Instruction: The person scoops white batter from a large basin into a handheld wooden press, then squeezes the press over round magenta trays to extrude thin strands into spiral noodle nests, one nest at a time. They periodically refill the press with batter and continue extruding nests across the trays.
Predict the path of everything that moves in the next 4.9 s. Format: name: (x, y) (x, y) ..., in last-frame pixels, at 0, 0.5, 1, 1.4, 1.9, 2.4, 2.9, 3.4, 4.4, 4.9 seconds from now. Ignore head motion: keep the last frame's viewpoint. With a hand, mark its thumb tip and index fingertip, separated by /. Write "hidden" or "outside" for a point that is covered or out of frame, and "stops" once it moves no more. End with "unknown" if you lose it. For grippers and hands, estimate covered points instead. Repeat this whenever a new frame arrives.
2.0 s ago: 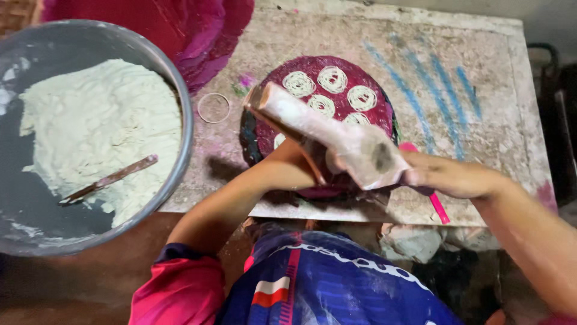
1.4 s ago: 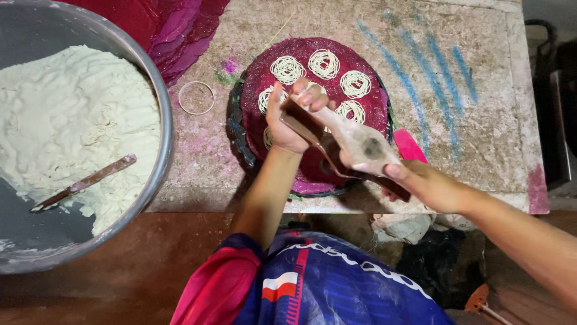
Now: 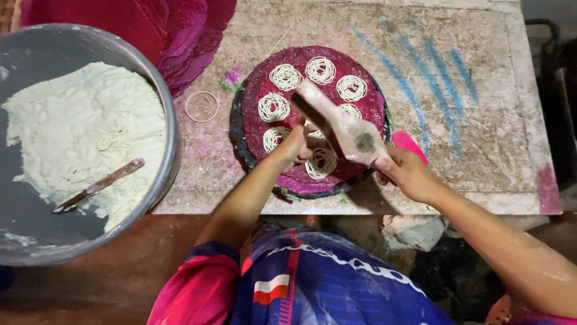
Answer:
wooden noodle press: (357, 140) (439, 155) (438, 159) (447, 165) (447, 165) (447, 165) (447, 165) (447, 165) (449, 161) (442, 152)
round magenta mesh mat: (313, 119) (313, 119) (308, 120) (309, 124) (310, 123) (309, 121) (448, 63) (472, 57) stops
left hand: (300, 120)/(318, 124) (252, 156)/(250, 141) (244, 142)/(234, 134) (249, 139)/(238, 136) (249, 134)/(241, 131) (246, 112)/(241, 114) (393, 34)/(381, 33) (343, 43)/(338, 28) (167, 43)/(161, 33) (186, 53)/(159, 23)
right hand: (378, 156)/(373, 165) (431, 179)/(446, 182) (421, 153)/(439, 138) (372, 100)/(378, 98) (375, 98)/(380, 97) (360, 89)/(362, 85) (511, 33)/(521, 26) (460, 149)/(468, 129) (416, 132)/(433, 113) (416, 132)/(431, 112)

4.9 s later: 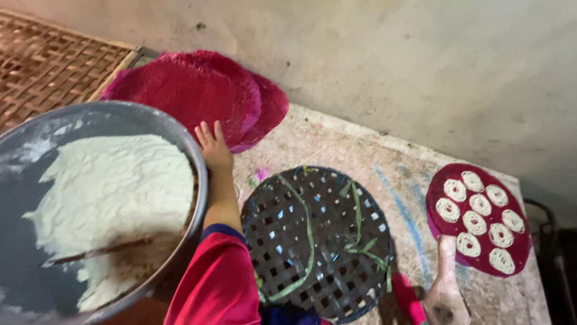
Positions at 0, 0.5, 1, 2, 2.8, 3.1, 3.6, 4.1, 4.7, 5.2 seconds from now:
wooden noodle press: (445, 302) (440, 273) (438, 265) (344, 273) (314, 252) (326, 248) (326, 236) (308, 236) (291, 214) (296, 206)
round magenta mesh mat: (176, 95) (208, 108) (263, 143) (322, 216) stops
left hand: (227, 137)/(216, 111) (228, 135)/(228, 140) (278, 169)/(283, 162) (248, 203)/(279, 193) (230, 192)/(253, 205) (242, 190)/(265, 203) (280, 215)/(294, 212) (225, 189)/(251, 192) (212, 174)/(234, 185) (227, 168)/(246, 174)
right hand: (418, 266)/(435, 250) (415, 263)/(429, 246) (423, 298)/(435, 280) (373, 271)/(366, 301) (342, 251)/(347, 267) (351, 244)/(366, 260) (348, 238)/(343, 234) (334, 229)/(344, 255) (315, 212)/(329, 218) (320, 203)/(336, 212)

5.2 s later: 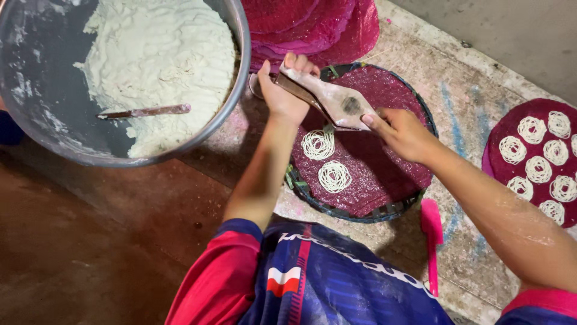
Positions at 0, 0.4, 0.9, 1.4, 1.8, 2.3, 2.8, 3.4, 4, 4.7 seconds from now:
wooden noodle press: (345, 107) (346, 103) (330, 164) (348, 260) (168, 117) (56, 77) (68, 81) (81, 77) (125, 86) (136, 71)
wooden batter spatula: (144, 112) (144, 112) (144, 112) (144, 112) (144, 112) (155, 107) (148, 114) (161, 72) (144, 74) (105, 54)
left hand: (271, 60)/(291, 71) (297, 90)/(312, 100) (345, 172)/(350, 142) (282, 228)/(283, 223) (169, 154)/(177, 149) (83, 88)/(66, 76) (97, 94)/(79, 84) (102, 85)/(56, 56) (150, 99)/(136, 67) (164, 88)/(141, 48)
right hand: (367, 118)/(381, 133) (367, 118)/(369, 129) (379, 197)/(389, 165) (405, 272)/(402, 244) (232, 52)/(211, 44) (184, 105)/(177, 99) (176, 113)/(181, 114) (205, 73)/(191, 72) (213, 73)/(193, 64) (184, 55)/(161, 48)

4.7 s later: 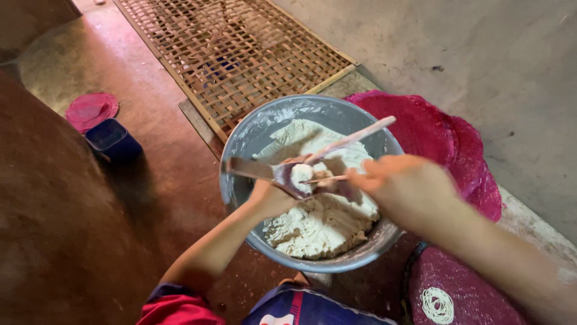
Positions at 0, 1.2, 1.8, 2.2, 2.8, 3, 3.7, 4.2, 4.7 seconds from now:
wooden noodle press: (300, 174) (275, 146) (264, 128) (383, 239) outside outside outside outside (490, 317)
wooden batter spatula: (332, 179) (331, 192) (291, 218) stops
round magenta mesh mat: (469, 293) (469, 293) (469, 293) (469, 293) (469, 293) (469, 293) (471, 319) (505, 318) (505, 318)
round black woven tray: (464, 293) (464, 293) (464, 293) (464, 293) (464, 293) (464, 293) (465, 320) (492, 321) (492, 321)
left hand: (315, 193)/(312, 161) (284, 158)/(268, 118) (272, 156)/(270, 148) (357, 265)/(363, 236) outside (447, 282)/(465, 260) (398, 282)/(386, 245) (453, 243)/(476, 247) (426, 221)/(444, 231)
right hand: (373, 191)/(355, 179) (335, 201)/(328, 179) (329, 202)/(319, 181) (457, 238)/(452, 173) outside/(485, 316) outside outside outside outside

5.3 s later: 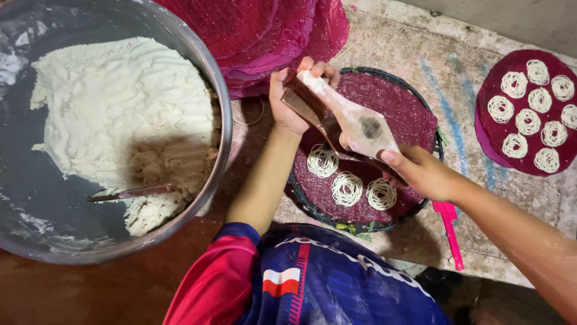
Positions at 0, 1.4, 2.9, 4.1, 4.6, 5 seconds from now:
wooden noodle press: (362, 133) (356, 110) (369, 110) (380, 64) (390, 66) (380, 129)
left hand: (286, 70)/(309, 74) (275, 51)/(293, 61) (293, 36)/(330, 36) (311, 1)/(339, 10) (339, 59)/(337, 54) (309, 61)/(331, 78)
right hand: (387, 153)/(383, 167) (382, 122)/(385, 150) (404, 116)/(391, 148) (403, 79)/(401, 98) (409, 84)/(406, 105) (407, 141)/(405, 171)

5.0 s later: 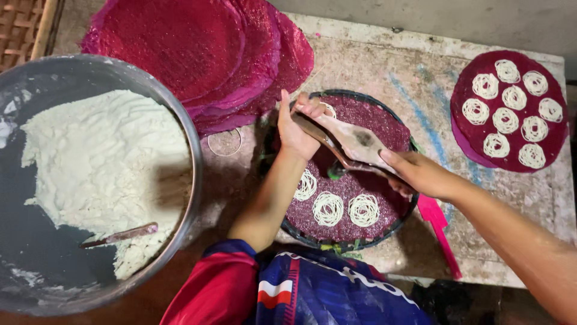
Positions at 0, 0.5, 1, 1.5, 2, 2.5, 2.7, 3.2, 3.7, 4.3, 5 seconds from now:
wooden noodle press: (356, 144) (355, 134) (356, 125) (364, 116) (278, 212) (200, 283) (135, 230) (80, 201) (66, 216) (57, 182) (66, 199)
wooden batter spatula: (120, 236) (120, 236) (120, 236) (120, 236) (120, 236) (120, 236) (120, 236) (120, 236) (119, 195) (114, 173) (106, 148)
left hand: (279, 89)/(302, 102) (283, 89)/(296, 106) (288, 81)/(302, 92) (318, 117)/(321, 115) (290, 231)/(299, 197) (149, 267)/(153, 259) (106, 246)/(117, 222) (105, 225)/(108, 214) (82, 248)/(94, 231) (93, 197)/(102, 188) (101, 203)/(15, 176)
right hand: (384, 153)/(388, 182) (377, 148)/(385, 160) (380, 141)/(390, 152) (382, 135)/(391, 147) (331, 235)/(335, 182) (239, 295)/(240, 264) (215, 220)/(198, 202) (163, 187)/(145, 177) (177, 161)/(173, 158) (159, 156)/(137, 142) (158, 115)/(153, 117)

